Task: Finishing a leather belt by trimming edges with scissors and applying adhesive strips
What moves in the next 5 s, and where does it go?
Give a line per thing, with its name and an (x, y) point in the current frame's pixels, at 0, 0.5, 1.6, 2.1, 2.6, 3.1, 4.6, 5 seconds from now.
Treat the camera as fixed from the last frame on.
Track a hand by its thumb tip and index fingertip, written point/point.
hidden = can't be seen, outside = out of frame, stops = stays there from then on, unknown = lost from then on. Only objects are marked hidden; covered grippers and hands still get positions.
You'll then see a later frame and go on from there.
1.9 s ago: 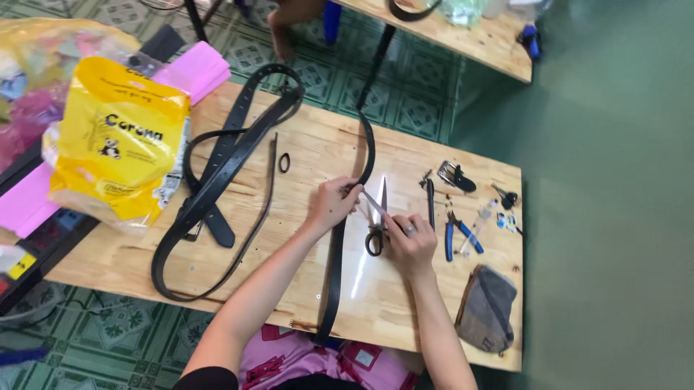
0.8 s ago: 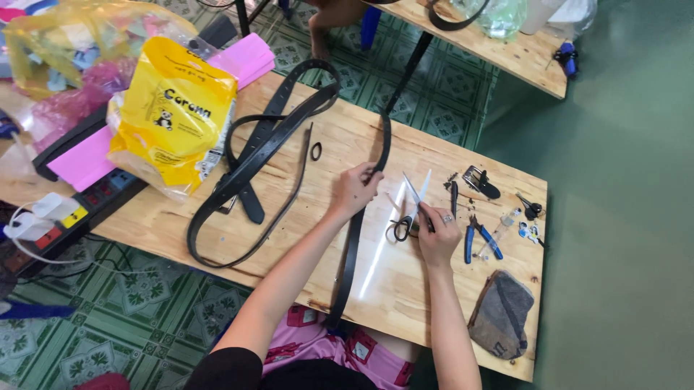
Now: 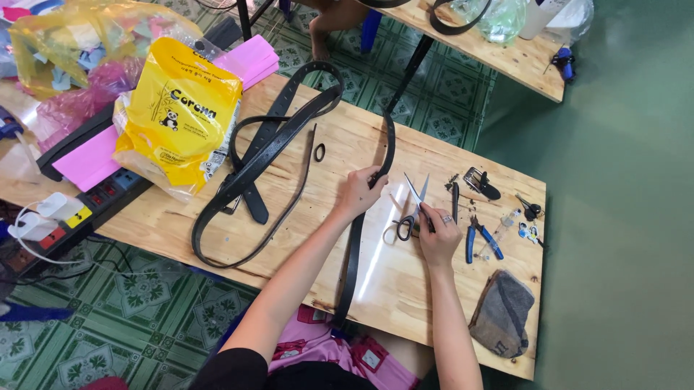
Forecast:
left hand: (387, 178)/(388, 173) (387, 182)/(387, 172) (386, 182)/(388, 170) (388, 181)/(391, 182) (380, 186)/(386, 188) (391, 185)/(397, 175) (385, 186)/(395, 174) (385, 183)/(391, 166)
right hand: (420, 209)/(421, 206) (419, 212)/(419, 207) (416, 216)/(418, 209) (415, 217)/(417, 211) (417, 217)/(419, 209) (417, 217)/(420, 211) (410, 209)/(406, 204) (414, 200)/(413, 197)

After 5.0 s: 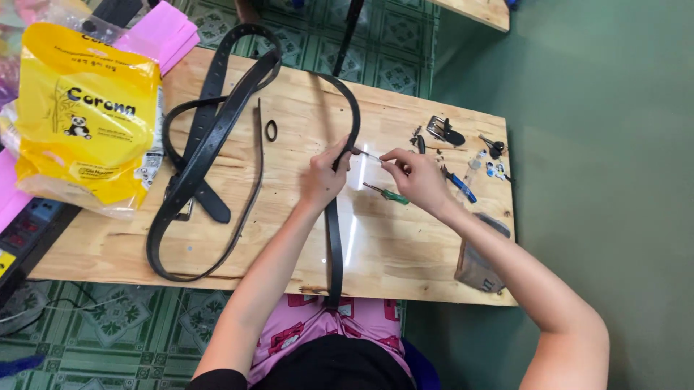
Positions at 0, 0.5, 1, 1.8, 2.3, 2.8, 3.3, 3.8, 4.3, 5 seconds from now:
black leather belt strap without buckle: (331, 200) (334, 195) (329, 191) (330, 197) (332, 196) (333, 191) (332, 200) (331, 199) (331, 197) (338, 188)
large black-handled scissors: (384, 160) (380, 163) (371, 175) (370, 180) (372, 176) (378, 177) stops
left hand: (350, 152)/(352, 133) (348, 152)/(348, 134) (340, 141)/(340, 133) (340, 144)/(340, 138) (348, 149)/(341, 140) (346, 146)/(340, 137) (355, 165)/(351, 147) (354, 156)/(354, 143) (345, 150)/(348, 140) (338, 144)/(339, 133)
right hand: (383, 165)/(382, 162) (393, 167)/(382, 164) (375, 181)/(374, 173) (371, 186)/(370, 178) (375, 180)/(374, 171) (378, 180)/(379, 170) (378, 179)/(377, 171) (379, 180)/(378, 172) stops

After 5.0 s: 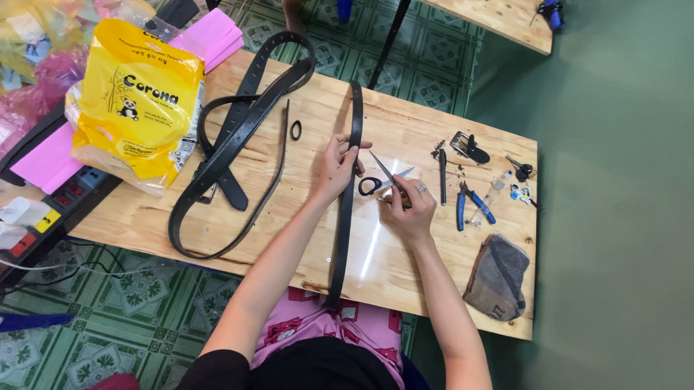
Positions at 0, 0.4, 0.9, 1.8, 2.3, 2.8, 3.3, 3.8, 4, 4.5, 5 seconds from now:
left hand: (355, 147)/(356, 137) (354, 145)/(363, 139) (361, 148)/(368, 141) (365, 155)/(372, 149) (361, 158)/(368, 152) (363, 158)/(369, 151) (358, 156)/(363, 147) (363, 160)/(368, 151) stops
right hand: (394, 184)/(393, 176) (394, 183)/(396, 176) (387, 186)/(389, 178) (393, 182)/(391, 176) (403, 175)/(397, 175) (403, 174)/(393, 170) (393, 178)/(388, 173) (405, 176)/(394, 173) (398, 175)/(390, 172) (395, 183)/(388, 175) (398, 185)/(390, 179)

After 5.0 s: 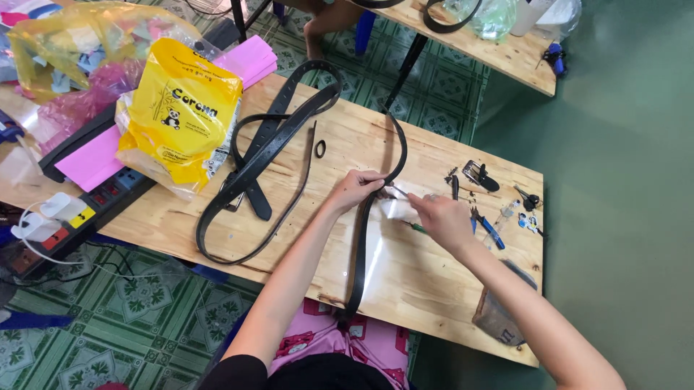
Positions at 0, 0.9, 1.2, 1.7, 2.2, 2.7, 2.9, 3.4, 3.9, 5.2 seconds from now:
black leather belt strap without buckle: (365, 207) (368, 208) (368, 209) (367, 206) (367, 206) (364, 208) (365, 208) (368, 207) (365, 205) (381, 209)
large black-handled scissors: (407, 196) (406, 198) (408, 193) (411, 196) (411, 194) (407, 200) (409, 197) (412, 195) (409, 200) (421, 205)
right hand: (417, 206)/(410, 200) (425, 207)/(412, 198) (419, 202)/(411, 196) (415, 202)/(409, 195) (414, 203)/(407, 192) (421, 207)/(412, 203) (418, 201)/(415, 201) (415, 200)/(410, 196) (412, 205)/(410, 203) (424, 211)/(426, 208)

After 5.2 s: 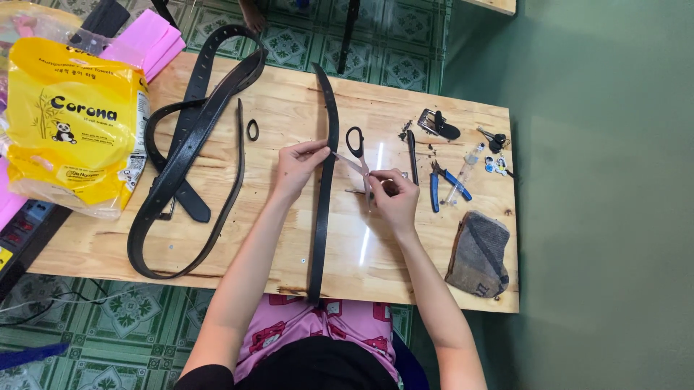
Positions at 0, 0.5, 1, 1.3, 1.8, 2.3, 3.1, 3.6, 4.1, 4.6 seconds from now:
right hand: (369, 178)/(371, 174) (372, 190)/(363, 178) (371, 197)/(362, 195) (370, 200)/(360, 198) (379, 191)/(369, 183) (366, 184)/(372, 164) (367, 179)/(365, 172) (371, 179)/(366, 177) stops

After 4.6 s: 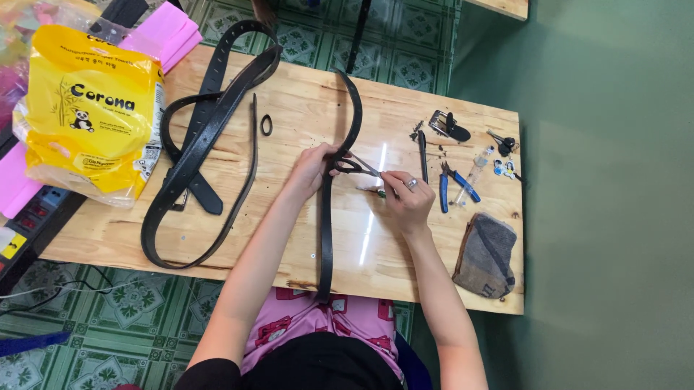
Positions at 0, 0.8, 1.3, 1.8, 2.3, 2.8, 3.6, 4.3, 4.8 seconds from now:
right hand: (384, 176)/(381, 178) (385, 176)/(381, 178) (384, 176)/(380, 177) (384, 176)/(380, 177) (385, 176)/(381, 177) (376, 176)/(376, 174) (390, 168)/(379, 162) stops

